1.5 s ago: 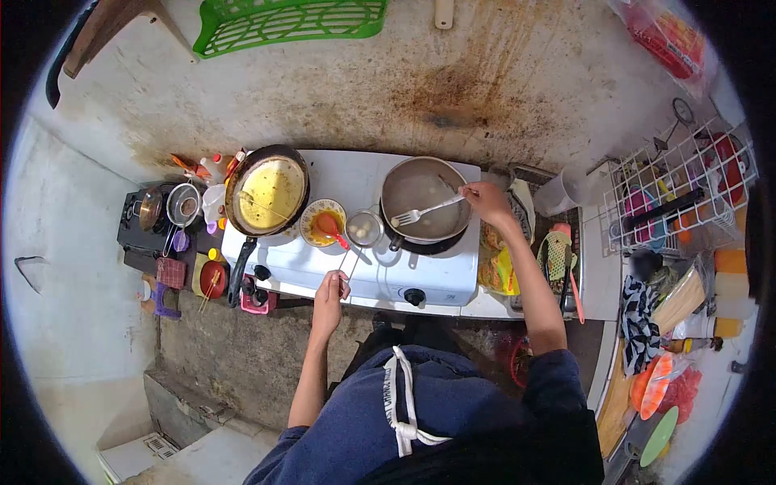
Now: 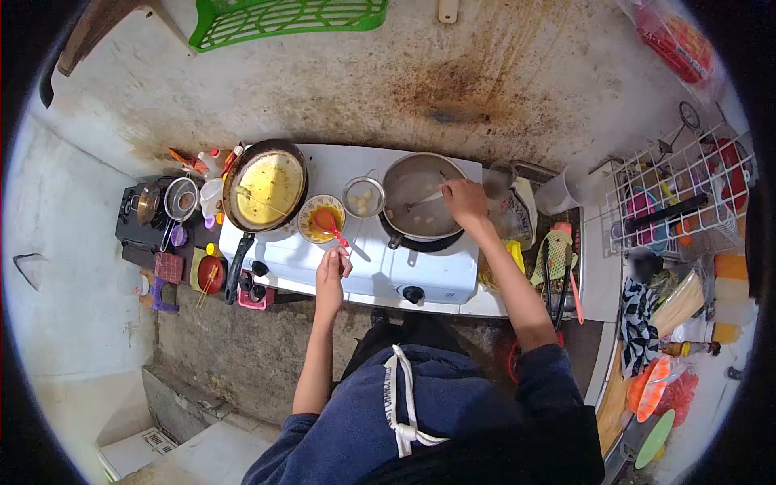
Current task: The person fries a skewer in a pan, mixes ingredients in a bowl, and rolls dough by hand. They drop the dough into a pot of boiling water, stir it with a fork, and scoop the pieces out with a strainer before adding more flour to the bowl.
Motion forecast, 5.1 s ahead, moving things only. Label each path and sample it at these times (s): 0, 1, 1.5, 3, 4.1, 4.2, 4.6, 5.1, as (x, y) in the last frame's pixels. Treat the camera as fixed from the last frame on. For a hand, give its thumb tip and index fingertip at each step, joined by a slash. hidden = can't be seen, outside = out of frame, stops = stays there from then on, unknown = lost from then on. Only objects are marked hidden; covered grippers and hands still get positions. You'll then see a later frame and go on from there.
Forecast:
metal fork: (434, 198) (407, 206) (449, 203) (433, 211) (434, 203) (432, 203) (425, 209) (425, 206)
small metal mesh strainer: (361, 201) (365, 228) (362, 207) (365, 236) (367, 241) stops
left hand: (333, 250)/(348, 254) (341, 270)/(354, 278) (332, 254)/(347, 262) (339, 277)/(351, 284) (341, 283)/(353, 289) stops
right hand: (443, 187)/(447, 193) (441, 196)/(445, 197) (467, 192)/(471, 192) (448, 196)/(454, 197) (451, 190)/(455, 193) (448, 190)/(453, 195) (440, 194)/(446, 198) (445, 190)/(452, 192)

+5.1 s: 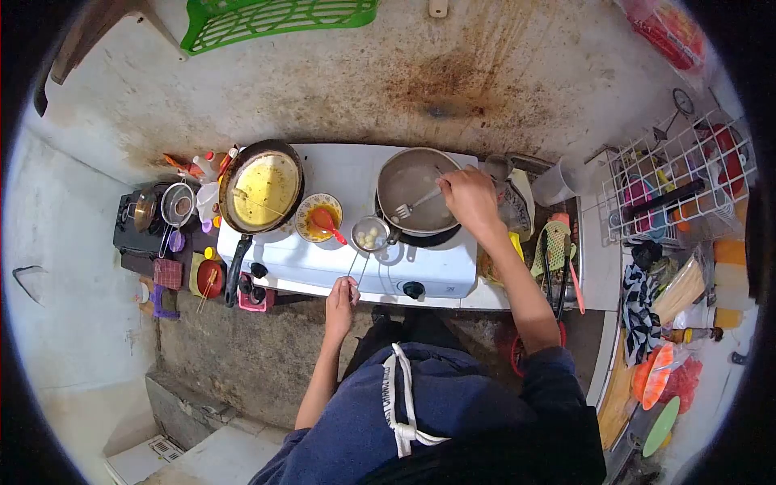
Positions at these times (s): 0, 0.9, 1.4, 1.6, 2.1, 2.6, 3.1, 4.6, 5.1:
metal fork: (422, 200) (498, 264) (502, 280) (519, 286) (514, 295) hidden hidden hidden hidden
small metal mesh strainer: (369, 238) (352, 225) (400, 215) (433, 224) (509, 263) (541, 283) (535, 267) stops
left hand: (345, 280)/(356, 286) (325, 280)/(341, 286) (355, 273)/(370, 280) (382, 278)/(394, 287) (465, 305)/(470, 314) (523, 317)/(522, 324) (531, 294)/(530, 297) (684, 348)/(692, 336) (673, 356)/(684, 344)
right hand: (442, 183)/(449, 185) (515, 289)/(506, 287) (506, 307)/(498, 299) (516, 318)/(511, 311) (532, 319)/(529, 311) (517, 319)/(511, 316) (574, 387)/(569, 383) (689, 357)/(689, 355) (695, 355)/(696, 350)

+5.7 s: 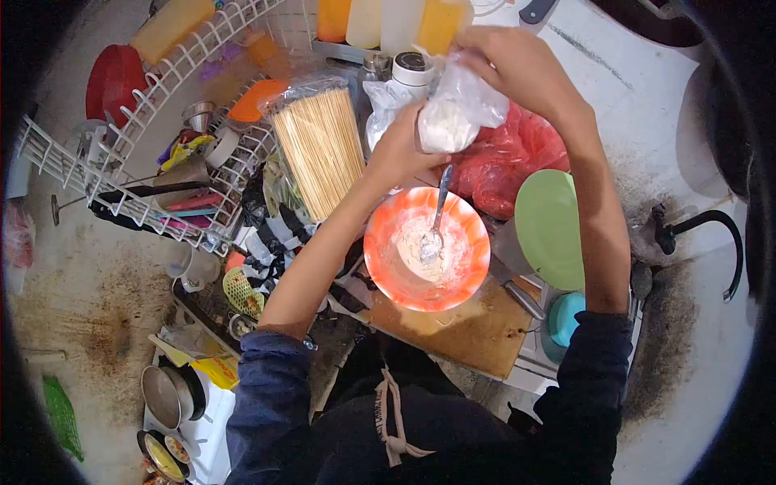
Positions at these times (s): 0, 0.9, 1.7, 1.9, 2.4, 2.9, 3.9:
clear plastic bag of flour: (456, 112) (303, 176) (330, 183) (350, 191) (384, 178) (410, 173) (400, 161)
metal spoon: (436, 218) (447, 238) (499, 195) (518, 190) (488, 170) (468, 177) (453, 172)
left hand: (450, 157)/(431, 102) (349, 224)/(313, 186) (374, 238)/(329, 188) (382, 245)/(337, 195) (396, 237)/(363, 181) (394, 224)/(372, 163) (386, 206)/(369, 157)
right hand: (465, 58)/(461, 50) (479, 236)/(469, 228) (539, 223)/(539, 248) (546, 227)/(556, 256) (558, 209)/(575, 212) (522, 191)/(540, 183) (475, 169)/(489, 190)

